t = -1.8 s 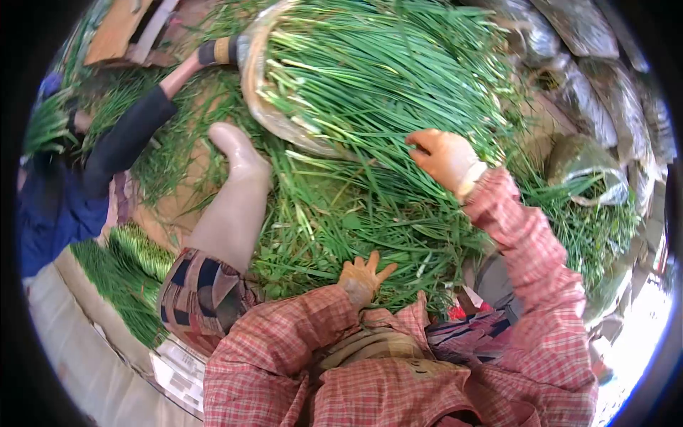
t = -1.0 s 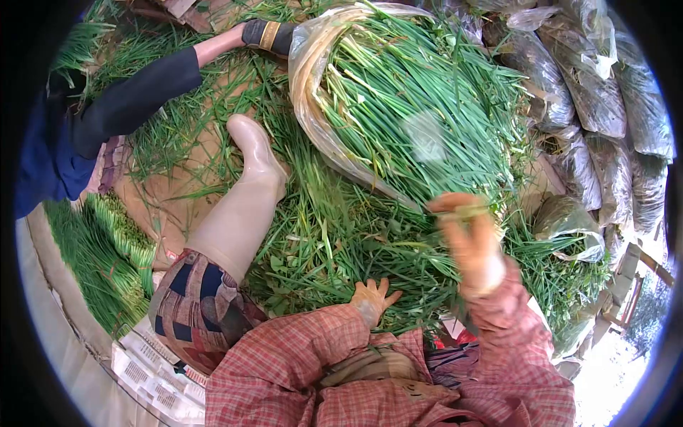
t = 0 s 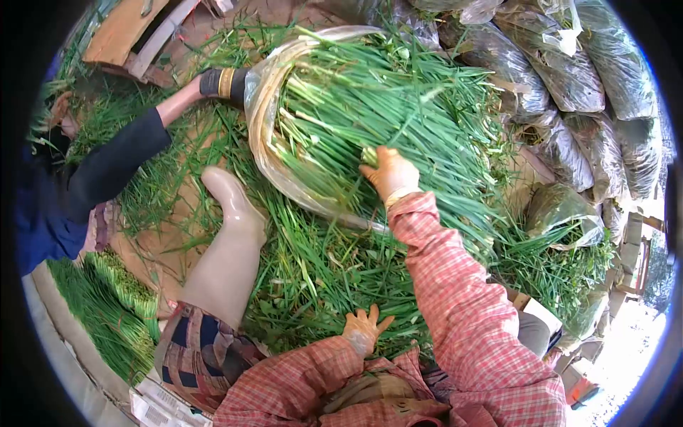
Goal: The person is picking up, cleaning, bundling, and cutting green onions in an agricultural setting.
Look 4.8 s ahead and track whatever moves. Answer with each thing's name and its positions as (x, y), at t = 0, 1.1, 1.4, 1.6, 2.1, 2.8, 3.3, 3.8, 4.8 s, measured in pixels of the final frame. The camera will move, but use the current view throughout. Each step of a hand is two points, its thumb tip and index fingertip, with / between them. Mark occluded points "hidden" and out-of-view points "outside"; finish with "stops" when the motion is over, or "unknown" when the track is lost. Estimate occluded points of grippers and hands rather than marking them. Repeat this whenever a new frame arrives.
large open plastic bag of green onions: (368, 128) (368, 128) (368, 128) (368, 128) (368, 128) (368, 128) (368, 128) (380, 120) (588, 373)
thick bunch of green onions: (422, 187) (392, 114) (382, 115) (373, 89) (373, 111) (425, 95) (461, 115) (463, 229) (477, 162)
left hand: (371, 339)/(391, 315) (373, 338)/(394, 314) (374, 336)/(395, 314) (375, 333)/(396, 313) (374, 332)/(395, 315) (382, 286)/(379, 269) (478, 166)/(474, 120) (294, 199)/(304, 196) (345, 184)/(333, 182)
right hand: (365, 168)/(381, 159) (330, 104)/(331, 97) (329, 114)/(327, 111) (316, 95)/(315, 71) (306, 122)/(310, 85) (395, 60)/(401, 35) (450, 140)/(469, 63) (396, 259)/(382, 239) (486, 170)/(479, 147)

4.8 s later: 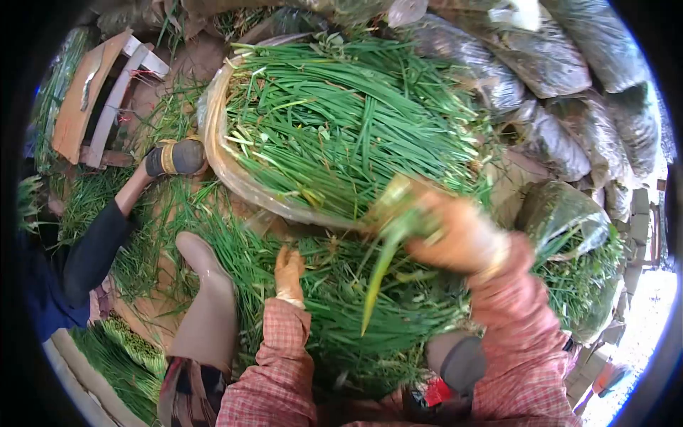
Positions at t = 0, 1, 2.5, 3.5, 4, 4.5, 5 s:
thick bunch of green onions: (406, 230) outside hidden hidden hidden hidden hidden
left hand: (295, 248)/(287, 243) outside unknown
right hand: (418, 238)/(409, 207) outside unknown

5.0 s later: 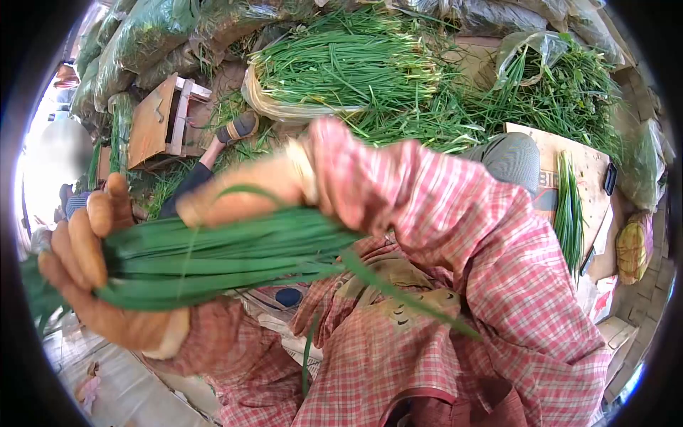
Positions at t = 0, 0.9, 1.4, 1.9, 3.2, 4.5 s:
thick bunch of green onions: (203, 258) (263, 261) (253, 268) (268, 263) (275, 268) (283, 265)
left hand: (60, 254)/(96, 277) (196, 327)/(208, 328) (202, 327)/(216, 329) (209, 327)/(219, 325) (219, 330)/(227, 323) (240, 338)/(245, 322)
right hand: (221, 229)/(218, 215) (308, 196)/(308, 155) (288, 193)/(304, 171) (396, 106)/(399, 102) (427, 275)/(423, 275) (336, 331)/(331, 328)

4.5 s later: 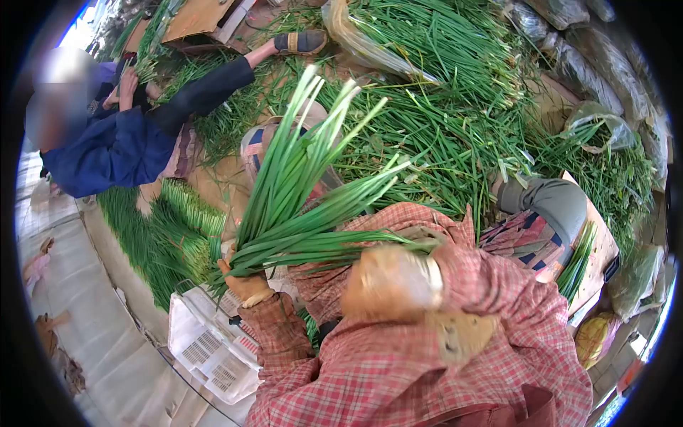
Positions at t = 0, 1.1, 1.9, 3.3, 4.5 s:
thick bunch of green onions: (299, 197) (300, 197) (297, 197) (535, 192) (478, 232)
left hand: (217, 262)/(230, 245) (209, 253)/(225, 254) (197, 253)/(212, 246) (499, 131)/(497, 106) (453, 177)/(456, 161)
right hand: (368, 301)/(366, 295) (484, 105)/(484, 98) (507, 134)/(514, 120) (522, 282)/(495, 230) (460, 294)/(459, 272)

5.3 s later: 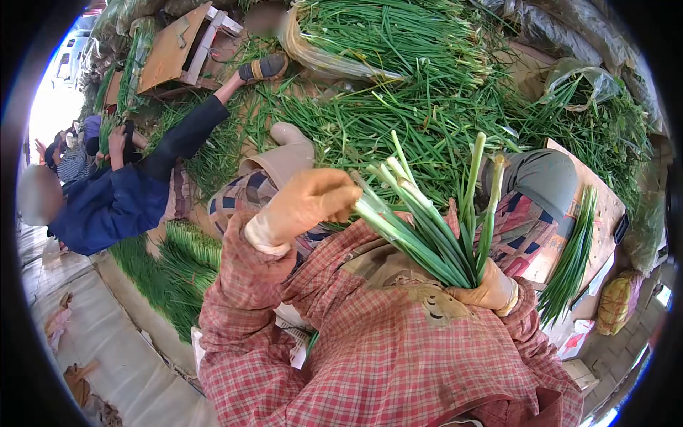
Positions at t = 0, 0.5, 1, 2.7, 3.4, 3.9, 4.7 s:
thick bunch of green onions: (435, 233) (455, 224) (441, 197) (329, 87) (589, 230) hidden hidden
left hand: (351, 186)/(352, 200) (194, 115)/(201, 130) (422, 180)/(423, 123) (127, 69)/(153, 77) (481, 59)/(473, 49) (340, 112)/(338, 110) (352, 106)/(356, 104)
right hand: (446, 292)/(443, 266) (452, 292)/(444, 252) (442, 267)/(452, 216) (543, 224)/(622, 101) (583, 236)/(611, 219) (504, 98)/(503, 82) (372, 104)/(370, 107)

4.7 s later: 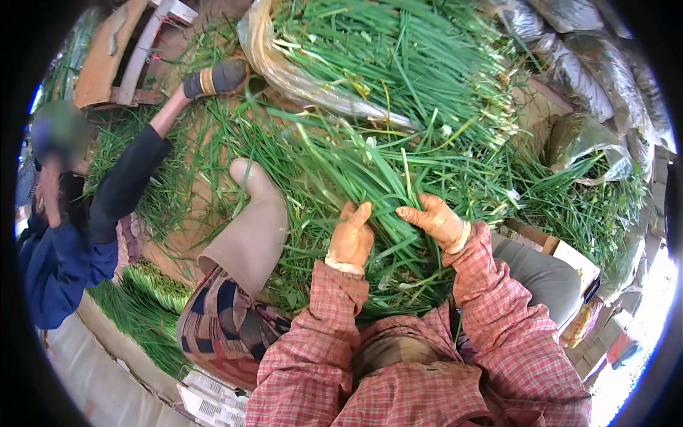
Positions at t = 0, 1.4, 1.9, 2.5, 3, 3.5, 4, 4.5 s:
small bunch of green onions: (374, 192) (318, 418) outside (338, 346) (341, 379) outside (290, 394) outside
few green onion stalks: hidden hidden hidden hidden outside outside (592, 360) outside
left hand: (366, 204)/(365, 187) outside/(349, 395) (370, 404)/(342, 383) (342, 368)/(319, 345) (305, 381)/(301, 403) (315, 372)/(300, 387) (253, 410)/(288, 364) outside/(330, 424)
right hand: (399, 211)/(388, 201) outside/(567, 426) outside outside/(568, 410) outside outside (630, 356)/(620, 347) unknown

